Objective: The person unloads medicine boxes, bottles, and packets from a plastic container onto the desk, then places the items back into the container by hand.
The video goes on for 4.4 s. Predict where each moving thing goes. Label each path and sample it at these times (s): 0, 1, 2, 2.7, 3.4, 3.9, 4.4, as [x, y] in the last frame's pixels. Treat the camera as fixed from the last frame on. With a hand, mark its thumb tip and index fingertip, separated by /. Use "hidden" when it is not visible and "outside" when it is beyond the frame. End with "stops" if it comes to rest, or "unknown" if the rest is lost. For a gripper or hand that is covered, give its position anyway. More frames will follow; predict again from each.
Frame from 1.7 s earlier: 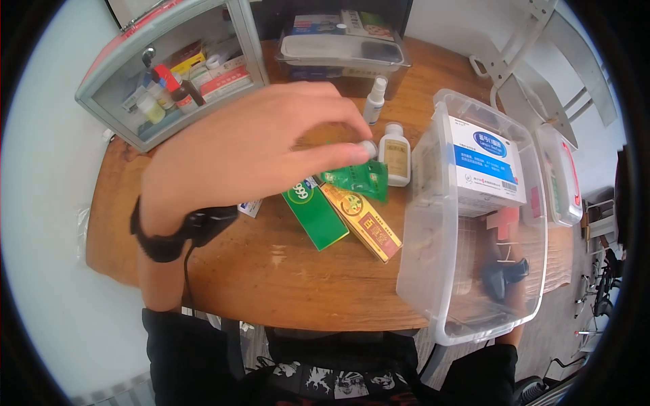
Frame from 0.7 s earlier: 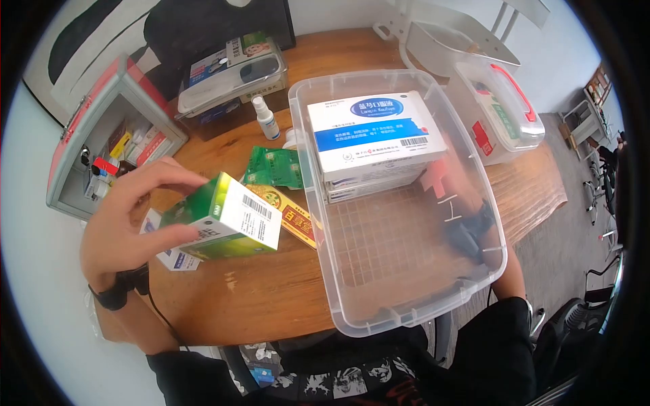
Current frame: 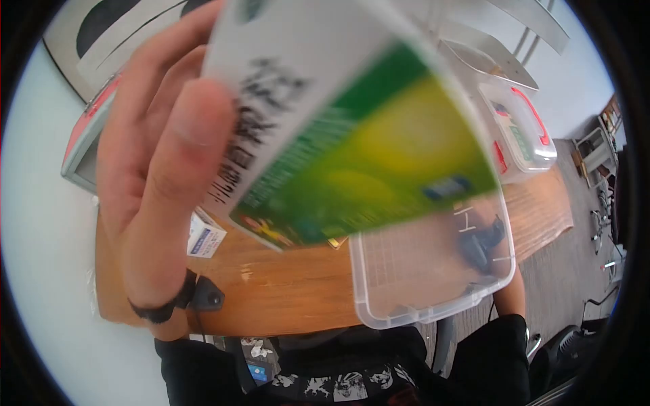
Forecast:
green and white medicine box: [345, 132] [442, 227] [430, 214] [392, 220] stops
small white and blue medicine box: [204, 234] [204, 234] [204, 234] [204, 234] [204, 234] [194, 225] [210, 215]
left hand: [174, 123]/[214, 40] [415, 256]/[425, 243] [400, 229]/[418, 210] [402, 257]/[379, 249] [130, 179]/[146, 171] [202, 236]/[189, 182] [214, 242]/[190, 167]
right hand: [430, 151]/[409, 131] [442, 171]/[434, 164] [439, 164]/[430, 143] [439, 158]/[430, 150] [472, 152]/[453, 144] [462, 189]/[442, 184] [453, 151]/[430, 147]

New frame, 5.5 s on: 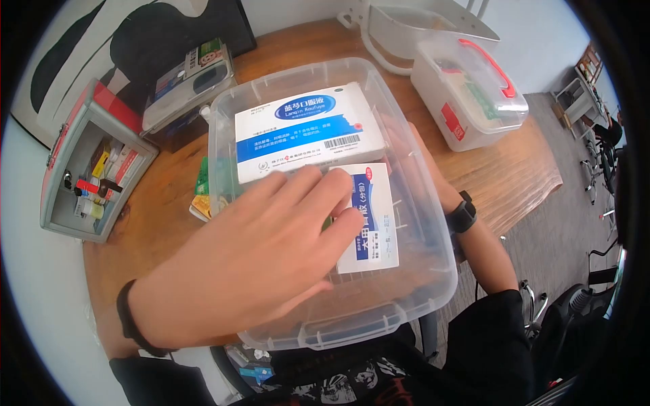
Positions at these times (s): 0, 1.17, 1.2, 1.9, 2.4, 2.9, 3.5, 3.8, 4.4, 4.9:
small white and blue medicine box: [364, 219] [376, 208] stops
white medicine bottle: hidden hidden hidden [206, 196] [137, 181] [331, 208] [315, 196] stops
white medicine bottle: [225, 163] [225, 163] [225, 163] [225, 163] [225, 163] [225, 163] [225, 163] [225, 163] [213, 176] [197, 169]
left hand: [326, 281]/[338, 230] [233, 240]/[224, 170] [235, 241]/[224, 170] [212, 225]/[201, 191] [153, 207]/[114, 149] [316, 231]/[322, 185] [235, 182]/[223, 136] [230, 168]/[216, 145] [220, 191]/[211, 150] [227, 237]/[167, 135]

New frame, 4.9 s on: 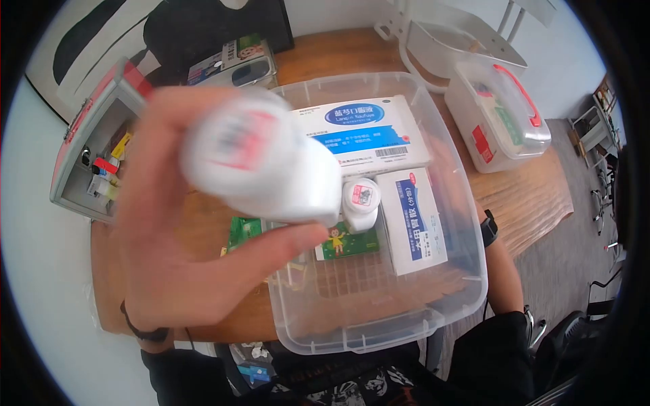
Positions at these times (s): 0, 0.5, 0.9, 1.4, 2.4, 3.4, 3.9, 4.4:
white medicine bottle: [269, 162] [325, 223] [322, 210] stops
small white spray bottle: [251, 119] [251, 119] [251, 119] [254, 122] hidden [354, 245] stops
long yellow and red box: [284, 272] [284, 272] [284, 272] [284, 272] [284, 272] [284, 272] [276, 265] [246, 252]
green medicine packet: [245, 231] [245, 231] [245, 231] [245, 231] [245, 231] [245, 231] [257, 255] [170, 256]
left hand: [288, 236]/[245, 121] [309, 244]/[332, 205] [275, 208]/[298, 179] [255, 115]/[237, 89] [372, 282]/[384, 258] [247, 291]/[235, 232] [256, 288]/[252, 244] [230, 314]/[181, 219]

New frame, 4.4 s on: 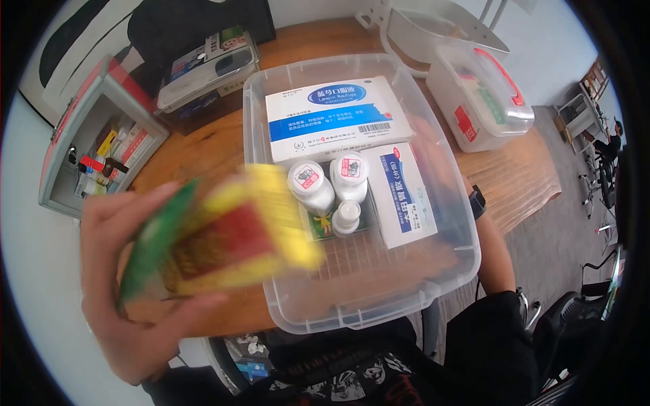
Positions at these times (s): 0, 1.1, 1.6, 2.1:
green and white medicine box: [327, 222] [327, 222] [300, 227] [236, 195]
long yellow and red box: [234, 239] [354, 263] stops
green medicine packet: [157, 242] [345, 251] stops
large clear plastic container: [360, 193] [360, 193] [348, 194] [286, 194]
left hand: [220, 296]/[167, 196] [273, 295]/[297, 269] [295, 328]/[267, 306] [168, 240]/[148, 197]
right hand: [395, 129]/[375, 122] [394, 130]/[378, 131] [416, 113]/[402, 106] [344, 274]/[364, 226]

